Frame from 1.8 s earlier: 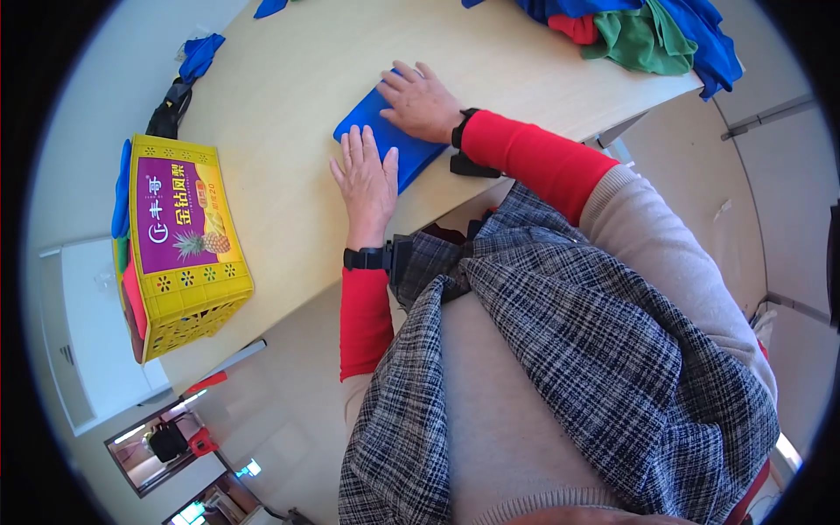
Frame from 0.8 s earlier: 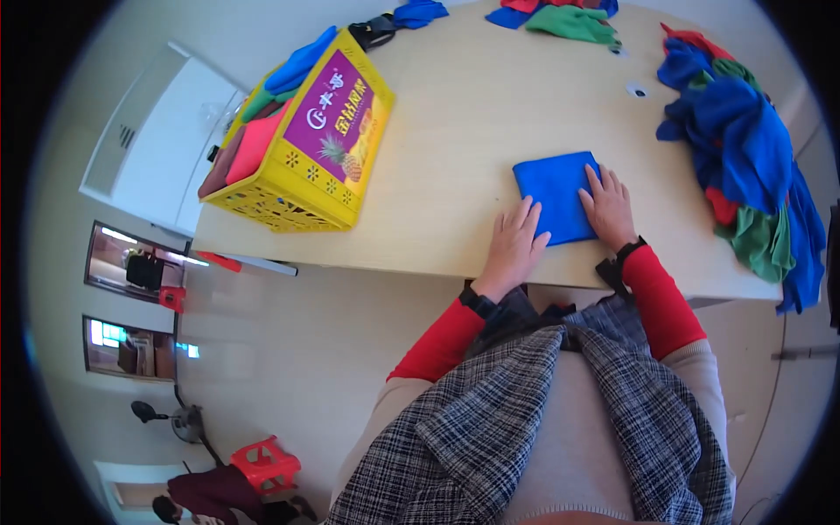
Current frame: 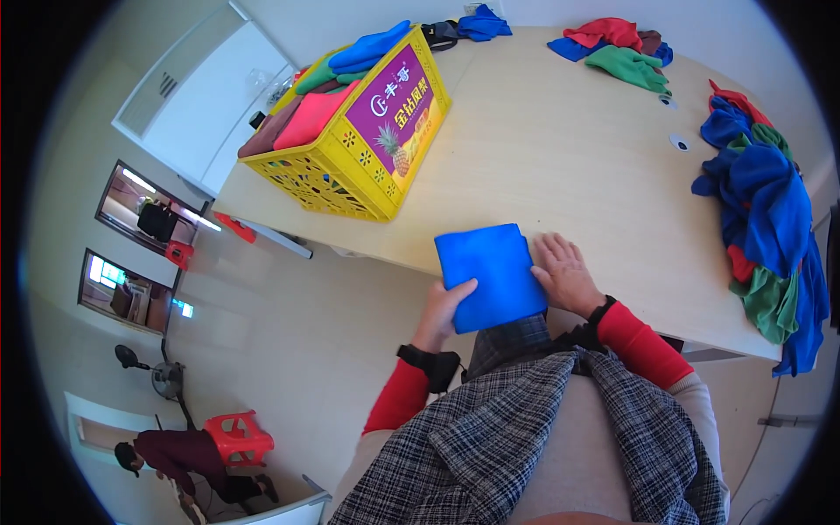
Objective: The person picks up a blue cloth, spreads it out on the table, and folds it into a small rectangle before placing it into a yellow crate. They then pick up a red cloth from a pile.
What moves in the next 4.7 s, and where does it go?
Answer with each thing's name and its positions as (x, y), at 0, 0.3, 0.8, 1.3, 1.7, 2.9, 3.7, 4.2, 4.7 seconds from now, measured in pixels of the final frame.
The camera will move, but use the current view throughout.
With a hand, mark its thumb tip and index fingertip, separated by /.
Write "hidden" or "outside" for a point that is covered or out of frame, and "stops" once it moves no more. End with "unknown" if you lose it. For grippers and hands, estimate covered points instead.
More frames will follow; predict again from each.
blue cloth: (490, 277) (391, 145) (324, 99) (319, 104) (321, 99) (320, 105) (304, 111) (311, 110) (306, 118)
left hand: (471, 279)/(471, 268) (369, 146)/(371, 135) (300, 101)/(308, 101) (285, 114)/(275, 114) (323, 113)/(309, 108) (303, 103)/(288, 105) (301, 124)/(293, 118) (293, 143)/(284, 141) (336, 199)/(333, 194)
right hand: (537, 271)/(540, 239) (560, 275)/(563, 243) (561, 274)/(563, 241) unknown

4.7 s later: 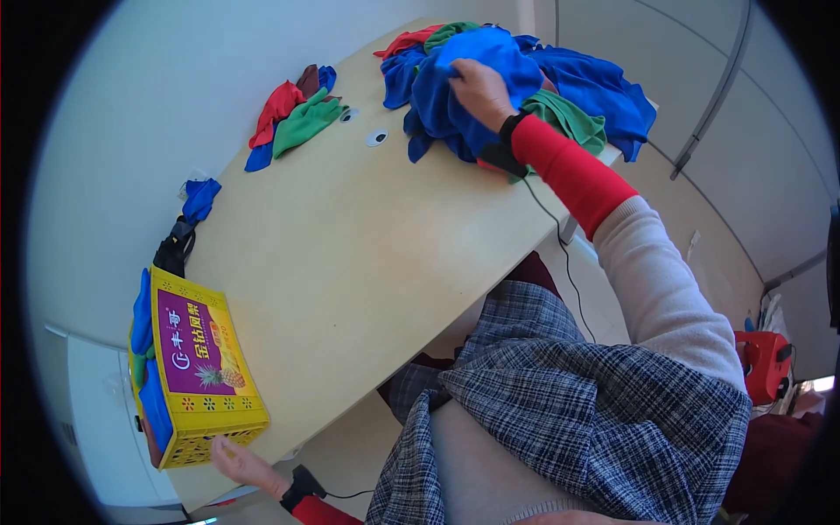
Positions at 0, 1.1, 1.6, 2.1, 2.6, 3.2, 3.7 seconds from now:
blue cloth: (470, 87) (366, 298) (370, 304) (348, 321) (333, 321) (368, 298) (386, 302)
left hand: (224, 440)/(220, 438) (371, 323)/(359, 332) (330, 334)/(337, 331) (285, 333)/(280, 340) (235, 362)/(231, 366) (269, 371)/(280, 374) (317, 363)/(311, 361)
right hand: (452, 75)/(450, 69) (356, 319)/(357, 319) (339, 311)/(343, 313) (332, 295)/(334, 297) (363, 266)/(367, 258) (399, 222)/(404, 222) (412, 239)/(416, 237)

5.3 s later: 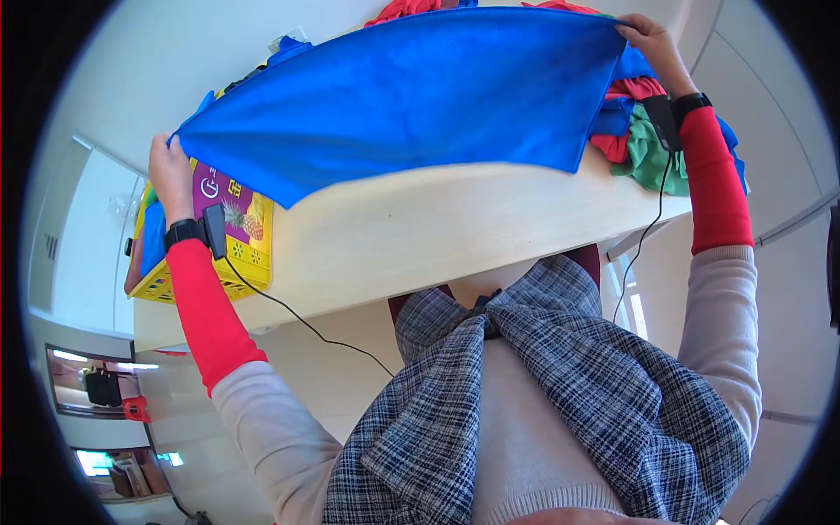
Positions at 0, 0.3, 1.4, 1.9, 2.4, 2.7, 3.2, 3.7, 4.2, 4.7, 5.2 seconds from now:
blue cloth: (407, 98) (395, 105) (380, 170) (379, 176) (381, 185) (378, 171) (366, 132) (345, 120) (354, 109) (386, 38) (411, 149)
left hand: (180, 136)/(178, 134) (201, 202)/(204, 201) (362, 161)/(352, 146) (363, 166)/(354, 147) (360, 161)/(356, 153) (395, 213)/(380, 205) (278, 220)/(271, 217) (184, 171)/(174, 170) (204, 149)/(199, 148) (263, 57)/(258, 52) (348, 213)/(349, 201)
right hand: (619, 29)/(613, 23) (608, 74)/(600, 67) (378, 161)/(369, 153) (374, 166)/(360, 148) (373, 171)/(364, 161) (371, 141)/(364, 132) (418, 27)/(414, 27) outside outside outside (399, 223)/(396, 214)

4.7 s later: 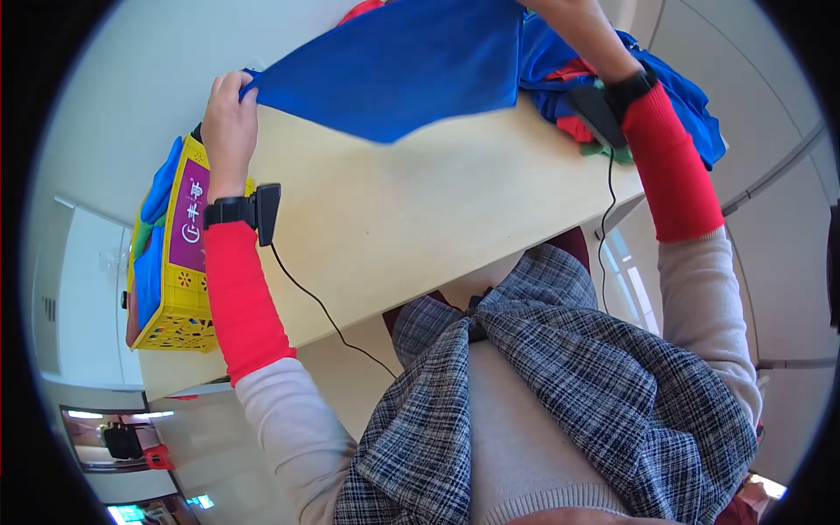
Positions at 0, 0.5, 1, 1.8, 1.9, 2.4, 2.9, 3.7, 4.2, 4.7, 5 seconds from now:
blue cloth: (400, 66) (423, 174) (401, 197) (402, 201) (404, 204) (405, 208) (405, 209) (413, 211) (406, 217) (401, 222) (402, 224)
left hand: (255, 92)/(249, 87) (364, 243)/(363, 231) (385, 290)/(384, 281) (375, 298)/(375, 291) (374, 299)/(374, 291) (380, 304)/(375, 299) (434, 265)/(430, 260) (440, 273)/(442, 269) (385, 299)/(381, 299) (385, 314)/(385, 321) (394, 317)/(392, 325)
right hand: (506, 1)/outside (423, 250)/(418, 241) (467, 179)/(468, 175) (491, 159)/(492, 156) (497, 169)/(497, 167) (505, 184)/(500, 178) (505, 186)/(497, 184) (514, 187)/(507, 185) (487, 198)/(485, 193) stops

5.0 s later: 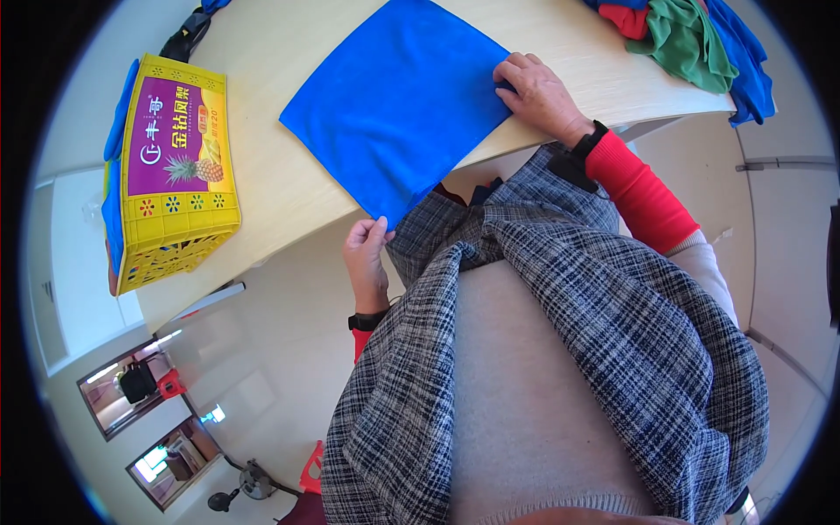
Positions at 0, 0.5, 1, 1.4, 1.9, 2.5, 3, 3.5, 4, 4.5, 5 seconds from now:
blue cloth: (394, 108) (397, 104) (401, 88) (401, 88) (401, 88) (401, 88) (401, 88) (401, 88) (401, 88) (406, 91) (405, 128)
left hand: (382, 217)/(379, 226) (346, 216)/(341, 221) (323, 192)/(307, 181) (361, 135)/(333, 109) (347, 97)/(330, 74) (349, 56)/(331, 42) (313, 86)/(290, 82) (373, 139)/(350, 113) (347, 169)/(322, 146) (361, 207)/(347, 182) (338, 235)/(332, 232)
right hand: (502, 88)/(501, 77) (501, 105)/(501, 93) (472, 106)/(473, 92) (410, 113)/(403, 73) (431, 42)/(435, 16) (406, 19)/outside (459, 16)/outside (431, 103)/(433, 64) (499, 85)/(504, 52) (495, 147)/(482, 89) (530, 151)/(518, 133)

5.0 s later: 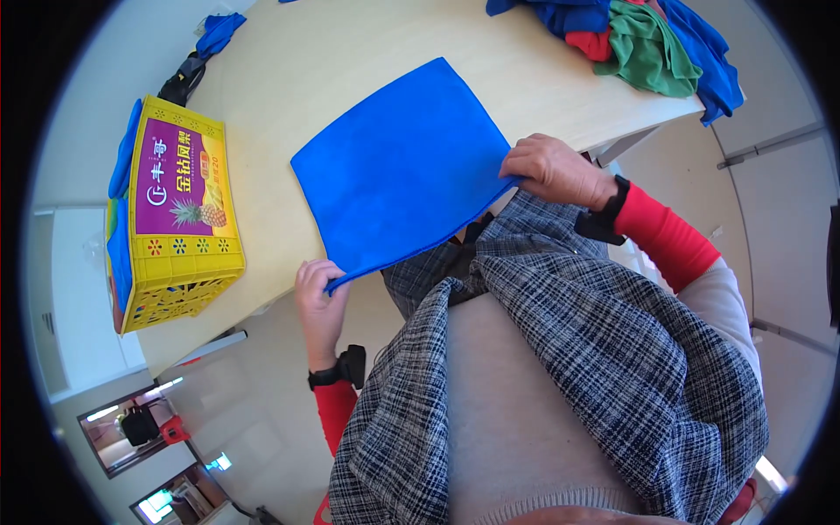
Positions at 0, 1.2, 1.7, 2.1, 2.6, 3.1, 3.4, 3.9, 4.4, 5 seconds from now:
blue cloth: (400, 173) (386, 140) (393, 147) (396, 154) (397, 148) (397, 148) (397, 148) (398, 151) (386, 152) (413, 127)
left hand: (344, 277)/(339, 273) (319, 207)/(299, 200) (327, 219)/(309, 206) (325, 229)/(308, 217) (398, 171)/(377, 146) (343, 192)/(319, 176) (346, 191)/(317, 177) (339, 200)/(324, 203) (302, 184)/(307, 173) (427, 106)/(401, 72)
right hand: (515, 184)/(502, 169) (465, 102)/(469, 82) (479, 104)/(474, 87) (478, 108)/(473, 92) (396, 167)/(394, 129) (446, 115)/(449, 83) (418, 138)/(415, 100) (397, 204)/(393, 147) (399, 223)/(391, 166) (423, 237)/(413, 207)

